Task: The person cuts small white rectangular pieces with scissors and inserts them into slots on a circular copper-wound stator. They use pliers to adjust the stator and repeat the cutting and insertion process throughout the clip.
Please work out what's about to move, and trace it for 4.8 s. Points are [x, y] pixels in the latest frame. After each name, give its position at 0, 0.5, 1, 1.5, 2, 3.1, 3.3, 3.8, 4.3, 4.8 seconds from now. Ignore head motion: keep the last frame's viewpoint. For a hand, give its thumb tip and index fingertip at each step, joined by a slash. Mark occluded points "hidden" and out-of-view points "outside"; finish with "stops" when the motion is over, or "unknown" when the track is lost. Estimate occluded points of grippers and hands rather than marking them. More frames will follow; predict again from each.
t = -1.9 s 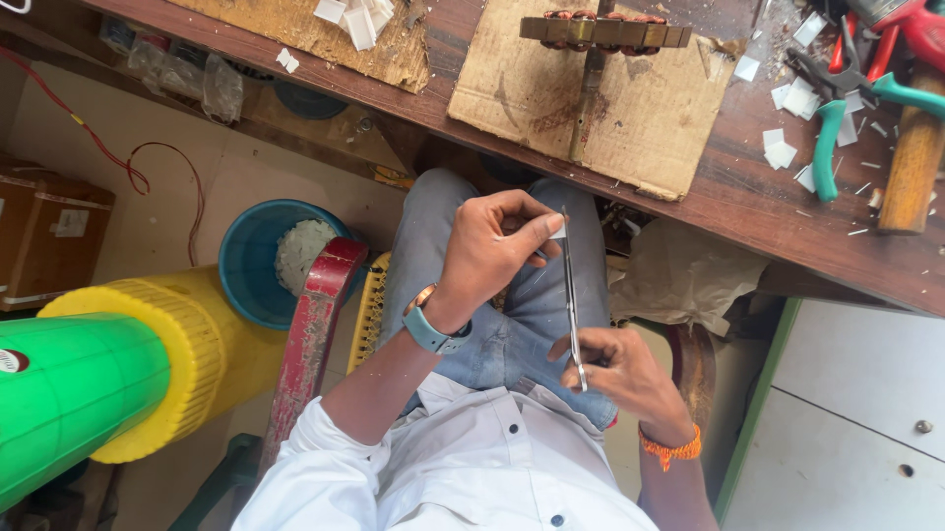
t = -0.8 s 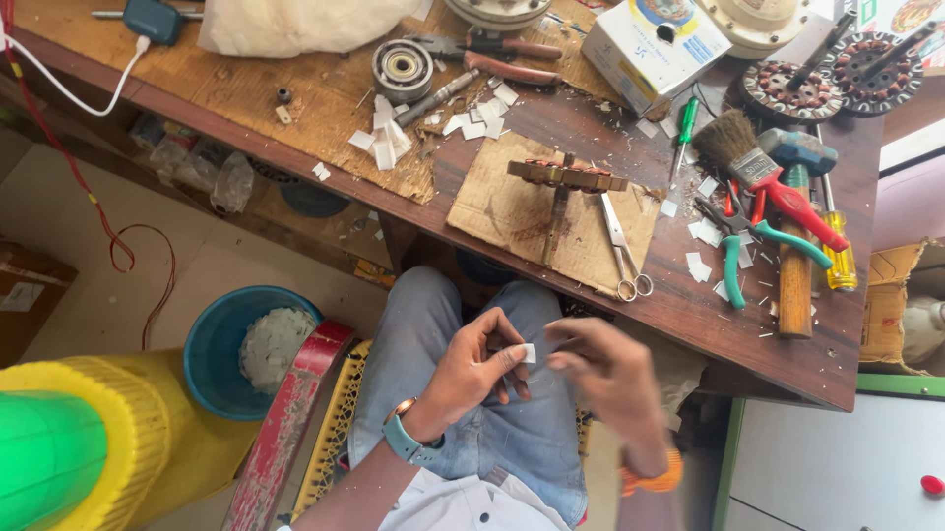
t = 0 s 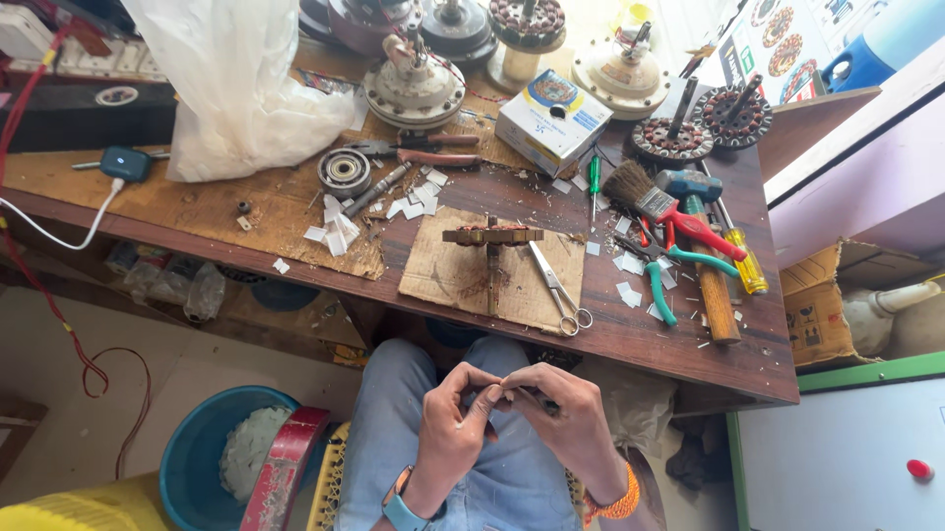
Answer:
small white insulation paper piece: [502, 388] [499, 372] [522, 366] [509, 388] [509, 393] [522, 422] [534, 450] [545, 415] [581, 335] [556, 312]
left hand: [499, 386]/[501, 388] [497, 373]/[495, 365] [520, 373]/[519, 364] [506, 388]/[506, 382] [504, 396]/[504, 390] [515, 441]/[519, 408] [528, 460]/[529, 433] [536, 435]/[530, 407] [496, 244]/[503, 214] [490, 266]/[483, 230]
right hand: [510, 395]/[509, 382] [501, 373]/[502, 366] [532, 361]/[534, 343] [509, 390]/[515, 381] [513, 400]/[515, 384] [530, 419]/[530, 413] [545, 449]/[546, 442] [554, 409]/[556, 411] [585, 333]/[597, 322] [521, 268]/[529, 273]

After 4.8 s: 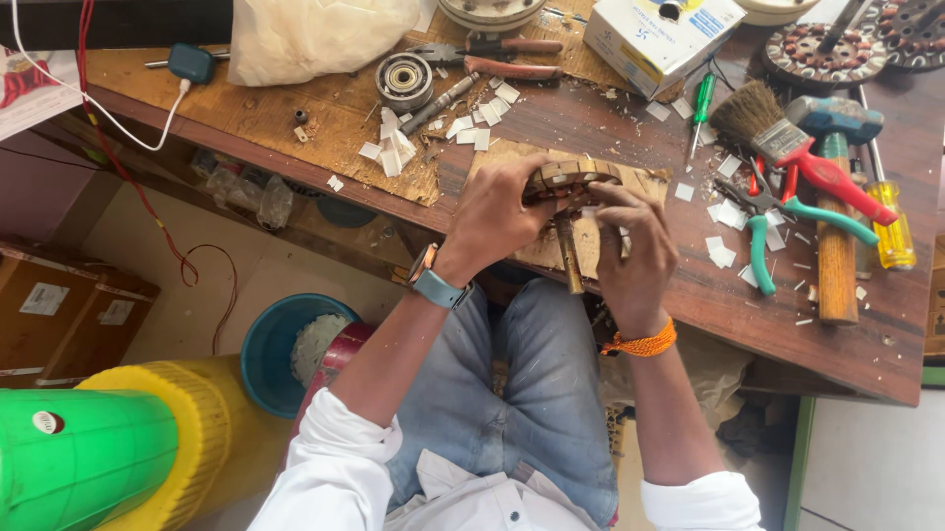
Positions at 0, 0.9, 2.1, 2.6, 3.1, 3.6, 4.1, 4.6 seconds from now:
copper-wound stator on a shaft: [571, 180] [590, 172] [569, 179] [591, 194] [595, 204] [599, 197] [603, 194] [590, 225]
small white insulation paper piece: [629, 263] [591, 218] [598, 193] [611, 208] [611, 215] [612, 209] hidden hidden
left hand: [559, 201]/[556, 157] [576, 188]/[584, 162] [585, 199]/[599, 163] [600, 211]/[589, 187] [593, 225]/[584, 188] [603, 216]/[590, 182] [610, 209]/[602, 175] [589, 248]/[603, 204]
right hand: [595, 208]/[603, 214] [602, 213]/[613, 209] [610, 196]/[614, 183] [632, 214]/[629, 199] [627, 236]/[620, 218] [641, 230]/[620, 207] [641, 209]/[628, 199] [599, 244]/[658, 210]

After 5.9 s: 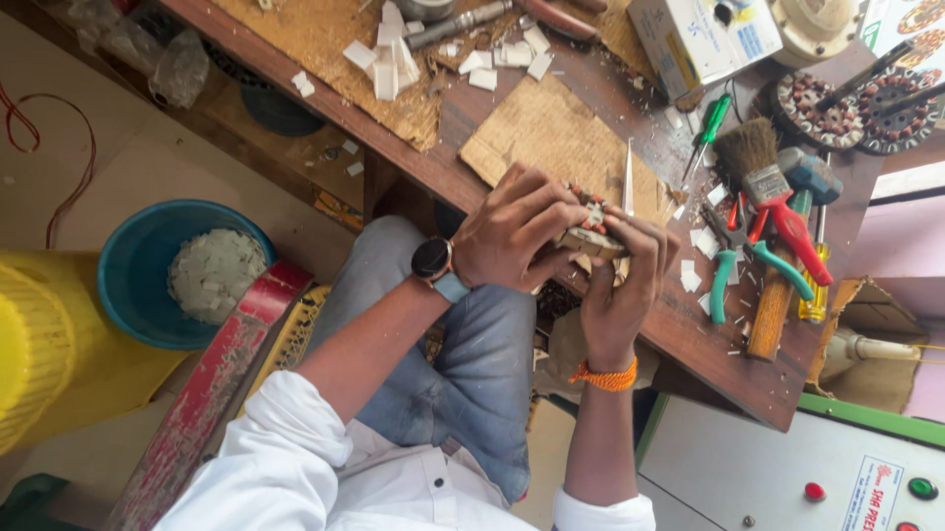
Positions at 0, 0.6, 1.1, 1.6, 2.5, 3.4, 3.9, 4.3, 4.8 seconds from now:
silver metal scissors: [628, 204] [628, 204] [628, 204] [628, 204] [628, 204] [628, 204] [621, 225] [633, 243] [651, 284]
copper-wound stator on a shaft: [580, 224] [582, 224] [602, 225] [610, 186] [599, 188] [594, 180] stops
small white insulation paper piece: [359, 55] [359, 55] [359, 55] [359, 55] [359, 55] [359, 55] [359, 55] [350, 90] [338, 120]
left hand: [578, 254]/[582, 213] [570, 262]/[579, 224] [570, 233]/[598, 209] [584, 182]/[614, 158] [572, 201]/[621, 170] [568, 187]/[571, 112] [359, 100]/[342, 64] [344, 146]/[348, 107] [333, 138]/[339, 111]
right hand: [593, 240]/[609, 222] [598, 264]/[624, 224] [630, 262]/[667, 232] [592, 240]/[613, 209] [616, 246]/[597, 209] [627, 237]/[623, 214] [622, 266]/[633, 259] [644, 289]/[659, 268] [648, 333]/[674, 295]

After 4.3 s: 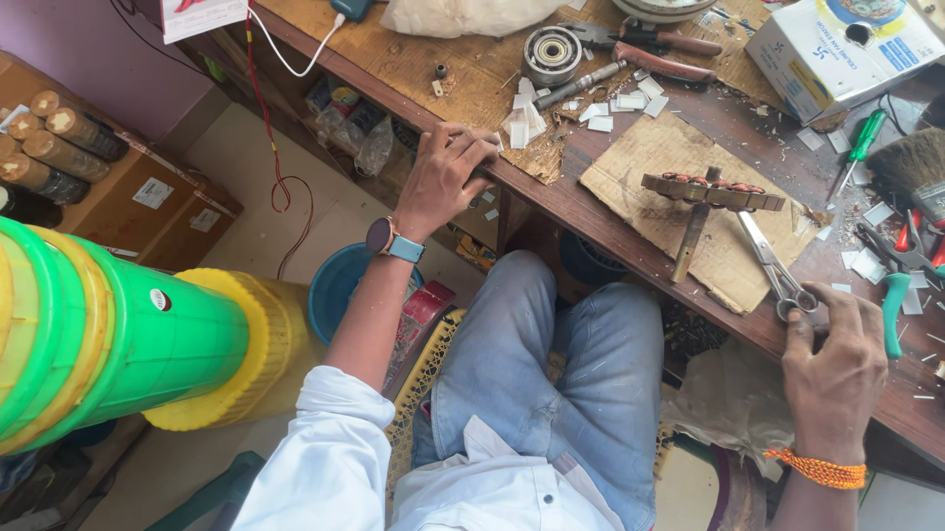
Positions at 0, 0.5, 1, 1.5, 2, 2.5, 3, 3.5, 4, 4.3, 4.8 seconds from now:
silver metal scissors: [769, 263] [799, 310] [860, 411] [652, 389] [668, 373] [685, 376] [664, 371] [765, 383] [707, 363] [715, 365] [709, 355]
small white insulation paper piece: [495, 142] [485, 165] [562, 231] [660, 324] [664, 326] [676, 328] [662, 325] [642, 312] [641, 366] [640, 395] [644, 367]
left hand: [488, 188]/[492, 156] [479, 182]/[485, 160] [552, 224]/[561, 214] [656, 309]/[654, 311] [654, 313]/[650, 317] [662, 313]/[656, 317] [648, 310]/[646, 314] [629, 299]/[630, 300] [636, 391]/[677, 352] [639, 389]/[638, 368] [631, 362]/[637, 351]
right hand: [798, 322]/[816, 300] [808, 376]/[842, 334] [752, 430]/[763, 390] [625, 469]/[596, 410] [657, 458]/[613, 408] [686, 461]/[627, 405] [652, 451]/[631, 423] [706, 420]/[689, 397] [627, 391]/[634, 373] [641, 395]/[647, 375] [627, 361]/[648, 350]

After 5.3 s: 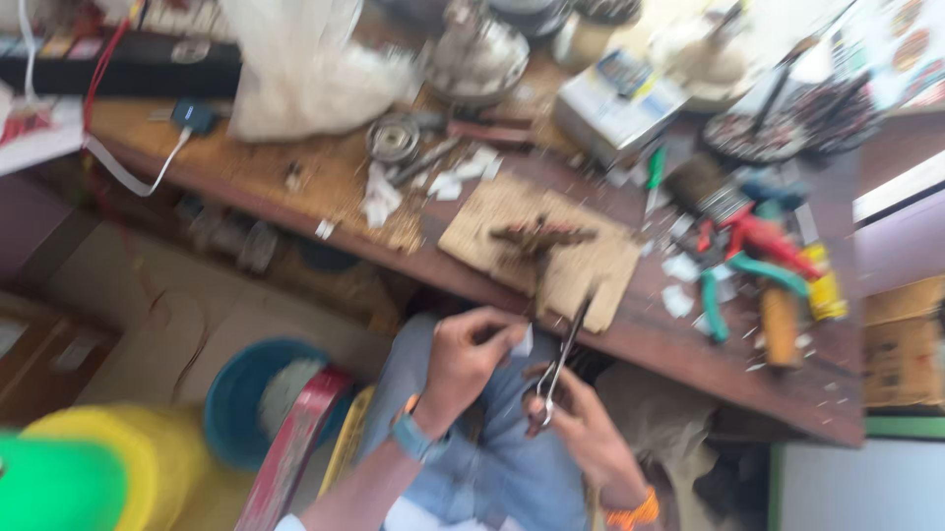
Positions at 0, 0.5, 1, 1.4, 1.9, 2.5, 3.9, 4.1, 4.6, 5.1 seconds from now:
silver metal scissors: [563, 357] [535, 393] [534, 389] [541, 372] [530, 363] [522, 401] [653, 300] [621, 294] stops
small white insulation paper piece: [521, 341] [522, 332] [514, 327] [500, 310] [485, 310] [505, 333] [477, 338] [488, 351] [512, 371] [524, 370]
left hand: [521, 331]/[523, 327] [522, 318]/[522, 319] [513, 312]/[515, 315] [491, 301]/[494, 298] [478, 313]/[485, 299] [499, 327]/[503, 326] [468, 342]/[472, 328] [478, 352]/[478, 349] [506, 369]/[506, 367] [519, 369]/[521, 369]
right hand: [527, 405]/[523, 378] [544, 479]/[504, 429] [531, 473]/[514, 435] [528, 445]/[518, 432] [507, 434]/[498, 402] [523, 488]/[495, 445] [671, 322]/[686, 320] [670, 324]/[668, 307] [523, 373]/[520, 361] [532, 376]/[531, 361]

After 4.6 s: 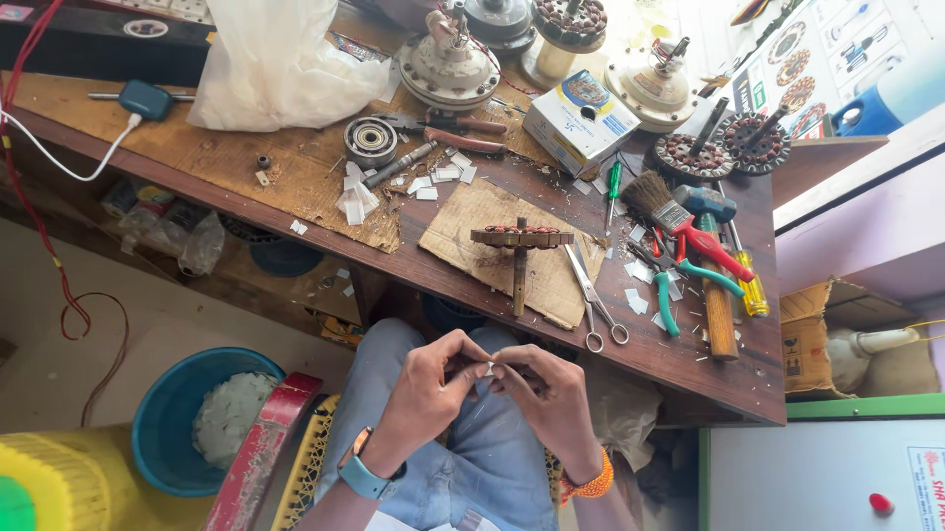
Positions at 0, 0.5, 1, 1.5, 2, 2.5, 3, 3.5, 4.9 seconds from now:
small white insulation paper piece: [489, 369] [502, 367] [506, 354] [508, 343] [516, 378] [530, 391] [526, 380] [518, 393] hidden
left hand: [483, 367]/[483, 365] [497, 365]/[498, 366] [507, 363]/[504, 353] [505, 343]/[509, 334] [510, 381]/[507, 378] [531, 392]/[519, 387] [530, 385]/[520, 380] [533, 411]/[524, 386] [510, 255]/[514, 217]
right hand: [498, 371]/[496, 359] [510, 372]/[510, 358] [512, 345]/[509, 341] [519, 347]/[521, 334] [523, 385]/[531, 377] [529, 399]/[532, 380] [522, 375]/[528, 371] [522, 395]/[525, 381] [549, 269]/[553, 267]

